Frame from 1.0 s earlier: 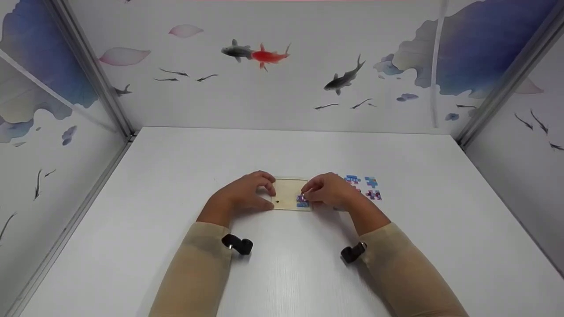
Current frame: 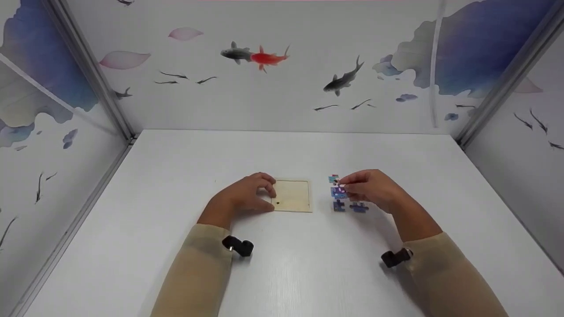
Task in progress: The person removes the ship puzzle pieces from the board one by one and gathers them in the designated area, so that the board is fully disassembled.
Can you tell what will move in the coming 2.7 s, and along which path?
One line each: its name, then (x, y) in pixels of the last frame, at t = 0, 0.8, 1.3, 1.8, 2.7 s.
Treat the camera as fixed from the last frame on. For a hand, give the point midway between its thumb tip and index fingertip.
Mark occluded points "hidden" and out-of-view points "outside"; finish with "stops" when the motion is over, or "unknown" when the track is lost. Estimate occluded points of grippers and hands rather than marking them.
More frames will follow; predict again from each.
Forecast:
blue and purple jigsaw piece: (340, 191) (378, 207) stops
right hand: (345, 186) (381, 199) (383, 204) (384, 203) (356, 175)

